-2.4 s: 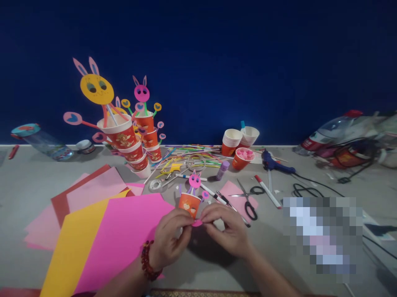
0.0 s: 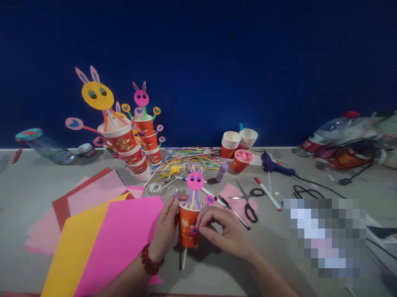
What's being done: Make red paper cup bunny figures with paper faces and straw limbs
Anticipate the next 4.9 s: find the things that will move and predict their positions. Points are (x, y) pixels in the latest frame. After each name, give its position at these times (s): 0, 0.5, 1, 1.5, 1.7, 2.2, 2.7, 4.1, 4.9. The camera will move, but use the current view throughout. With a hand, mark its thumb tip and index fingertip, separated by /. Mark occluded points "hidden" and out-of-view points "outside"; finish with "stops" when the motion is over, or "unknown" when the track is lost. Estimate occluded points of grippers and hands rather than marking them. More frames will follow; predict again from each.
red paper cup bunny with pink face and purple straw arms: (188, 224) (188, 229) (190, 237) (190, 239) stops
small pink paper circle with blue heart: (195, 230) (214, 225) (202, 205) (189, 203) (189, 202) (188, 202) (187, 201) (186, 202) (184, 203)
right hand: (200, 227)/(203, 233) (219, 220)/(221, 227) (205, 203)/(210, 208) (193, 201)/(196, 203) (194, 199)/(196, 202) (194, 200)/(195, 202) (193, 200)/(194, 202) (192, 200)/(193, 203) (190, 204)/(188, 204)

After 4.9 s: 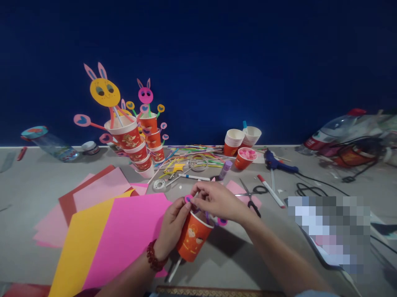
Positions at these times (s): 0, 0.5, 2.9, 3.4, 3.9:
red paper cup bunny with pink face and purple straw arms: (194, 235) (194, 232) (213, 206) (209, 208) (221, 212)
small pink paper circle with blue heart: (189, 200) (185, 206) (195, 189) (194, 186) (210, 217)
left hand: (190, 203)/(194, 206) (185, 208)/(193, 210) (197, 189)/(198, 191) (197, 185)/(196, 186) (210, 217)/(214, 212)

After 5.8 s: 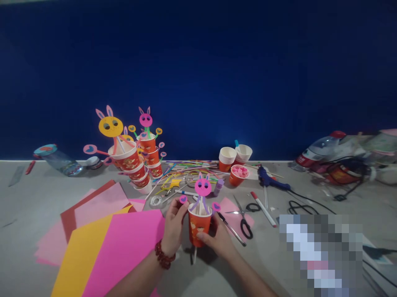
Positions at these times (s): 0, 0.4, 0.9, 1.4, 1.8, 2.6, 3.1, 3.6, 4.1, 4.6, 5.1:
red paper cup bunny with pink face and purple straw arms: (200, 224) (198, 224) (200, 226) (201, 227) (201, 227) (194, 219) (190, 214) (186, 210) (189, 214) (186, 211) (181, 208)
small pink paper circle with blue heart: (184, 199) (182, 199) (186, 203) (187, 205) (186, 204) (176, 198) (170, 195) (165, 193) (169, 193) (164, 193) (157, 190)
left hand: (187, 202)/(186, 201) (198, 212)/(195, 202) (205, 219)/(198, 205) stops
right hand: (196, 233)/(200, 214) (202, 228)/(203, 210) (216, 210)/(216, 212) (217, 210)/(218, 215) (217, 209)/(216, 211) (198, 226)/(200, 219) (192, 236)/(194, 238) (190, 239)/(195, 245) (191, 238)/(195, 242) (190, 243)/(195, 245) (189, 247)/(193, 249)

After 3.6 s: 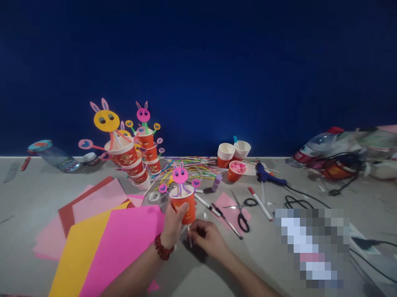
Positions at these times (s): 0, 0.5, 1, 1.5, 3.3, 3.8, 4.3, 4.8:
red paper cup bunny with pink face and purple straw arms: (184, 205) (187, 209) (184, 206) (179, 203) (189, 210) (201, 221) stops
small pink paper circle with blue heart: (163, 188) (167, 189) (162, 188) (156, 186) (168, 191) (183, 196) (182, 198) (180, 210)
left hand: (187, 202)/(184, 197) (191, 204)/(189, 200) (188, 203)/(184, 197) (182, 200)/(181, 193) (192, 209)/(190, 202) (205, 220)/(203, 207) (202, 220)/(203, 208) (206, 232)/(206, 212)
right hand: (188, 233)/(193, 238) (189, 232)/(193, 235) (188, 237)/(193, 239) (187, 240)/(191, 243) (204, 229)/(198, 230) (211, 211)/(209, 206) (210, 216)/(208, 204) (211, 228)/(207, 208)

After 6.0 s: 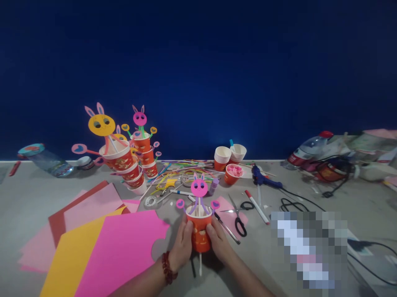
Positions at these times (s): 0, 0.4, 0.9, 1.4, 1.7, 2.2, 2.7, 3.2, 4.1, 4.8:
small pink paper circle with blue heart: (180, 204) (179, 205) (182, 214) (180, 213) (180, 212) (180, 212) (179, 212) (176, 205) (175, 212) (176, 206)
left hand: (190, 217)/(198, 214) (197, 227)/(199, 214) (205, 238)/(201, 215) (194, 228)/(191, 209) (178, 211)/(179, 212) (180, 211)/(180, 211) (202, 236)/(194, 204) (198, 233)/(197, 216) (200, 241)/(194, 214) (196, 238)/(198, 218)
right hand: (205, 222)/(198, 213) (205, 224)/(197, 213) (213, 231)/(205, 209) (205, 233)/(202, 208) (204, 234)/(203, 207) (203, 233)/(205, 206) (203, 234)/(203, 206) (209, 218)/(207, 212) (206, 229)/(203, 217) (209, 227)/(206, 221)

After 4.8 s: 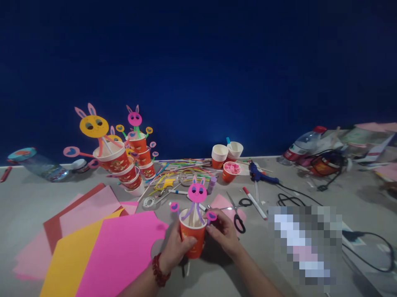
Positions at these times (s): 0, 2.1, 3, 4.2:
red paper cup bunny with pink face and purple straw arms: (193, 233) (210, 216) (209, 215) (209, 219)
small pink paper circle with blue heart: (174, 206) (198, 190) (196, 188) (194, 194)
left hand: (195, 237)/(197, 217) (195, 220)/(203, 226) (206, 234)/(201, 235) (201, 231)/(206, 234)
right hand: (208, 226)/(205, 220) (214, 217)/(211, 208) (209, 222)/(207, 210) (205, 231)/(208, 214)

